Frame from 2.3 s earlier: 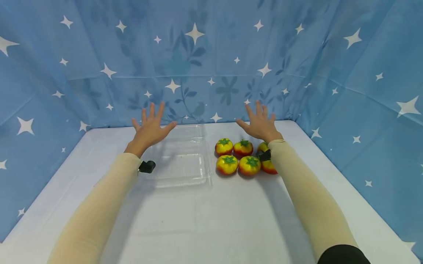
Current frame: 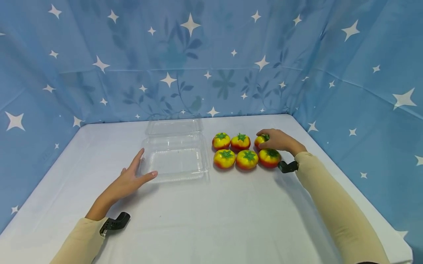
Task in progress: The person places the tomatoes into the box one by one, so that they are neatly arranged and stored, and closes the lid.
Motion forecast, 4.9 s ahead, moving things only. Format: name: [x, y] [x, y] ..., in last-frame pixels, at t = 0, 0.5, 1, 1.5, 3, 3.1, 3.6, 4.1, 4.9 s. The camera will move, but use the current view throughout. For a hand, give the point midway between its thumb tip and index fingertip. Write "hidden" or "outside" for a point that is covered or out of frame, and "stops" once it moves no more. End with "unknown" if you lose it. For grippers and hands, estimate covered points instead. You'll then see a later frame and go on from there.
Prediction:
red and yellow tomato: [263, 142] [260, 130] [243, 124] [216, 124] [160, 145] [159, 147] [155, 150] stops
right hand: [262, 141] [258, 126] [241, 121] [218, 121] [162, 144] [161, 146] [155, 148] [159, 146] [200, 135]

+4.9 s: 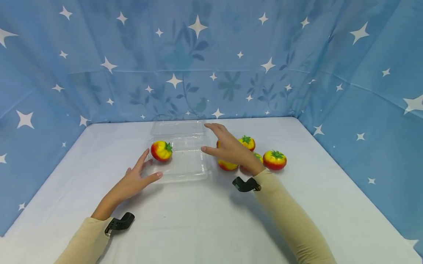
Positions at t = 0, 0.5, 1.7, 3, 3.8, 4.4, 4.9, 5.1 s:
red and yellow tomato: [275, 160] [275, 160] [274, 158] [236, 135] [165, 147] [160, 164] stops
right hand: [206, 136] [246, 139] [269, 158] [235, 134] [164, 145] [159, 164] stops

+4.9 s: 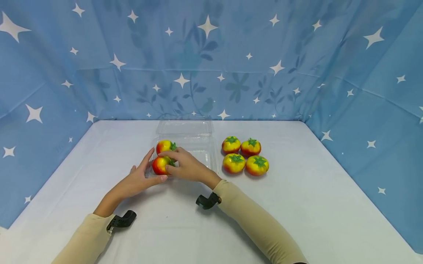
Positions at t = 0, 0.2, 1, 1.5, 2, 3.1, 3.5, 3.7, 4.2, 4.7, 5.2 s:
red and yellow tomato: [251, 147] [251, 147] [251, 147] [251, 147] [251, 147] [250, 136] [229, 132] [219, 132] [190, 144] [186, 150] [186, 149]
right hand: [165, 162] [165, 162] [206, 122] [235, 117] [247, 136] [251, 135] [230, 131] [221, 132] [192, 142] [185, 148] [185, 148]

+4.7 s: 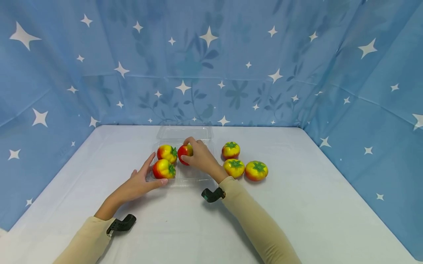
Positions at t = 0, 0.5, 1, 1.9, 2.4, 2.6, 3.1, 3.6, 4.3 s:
right hand: [185, 152] [186, 152] [188, 152] [191, 146] [208, 130] [214, 129] [237, 138] [248, 160] [253, 171]

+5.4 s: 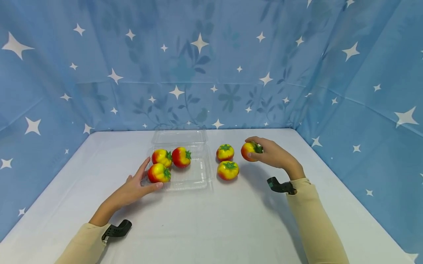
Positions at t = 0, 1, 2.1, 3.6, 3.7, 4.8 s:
red and yellow tomato: [252, 151] [194, 151] [180, 172] stops
right hand: [250, 149] [194, 149] [179, 169] [182, 169] [184, 166] [223, 145]

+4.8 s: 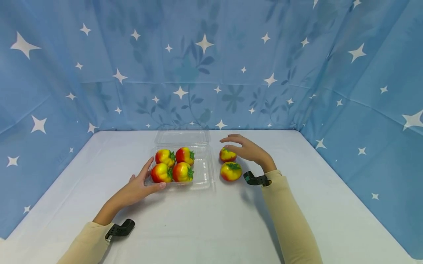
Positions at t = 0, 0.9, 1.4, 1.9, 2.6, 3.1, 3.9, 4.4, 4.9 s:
red and yellow tomato: [228, 154] [228, 154] [231, 150] [234, 150] [224, 138] [210, 142] [202, 154] stops
right hand: [226, 146] [226, 154] [231, 150] [235, 151] [225, 138] [213, 142] [202, 152] [202, 155] [202, 157]

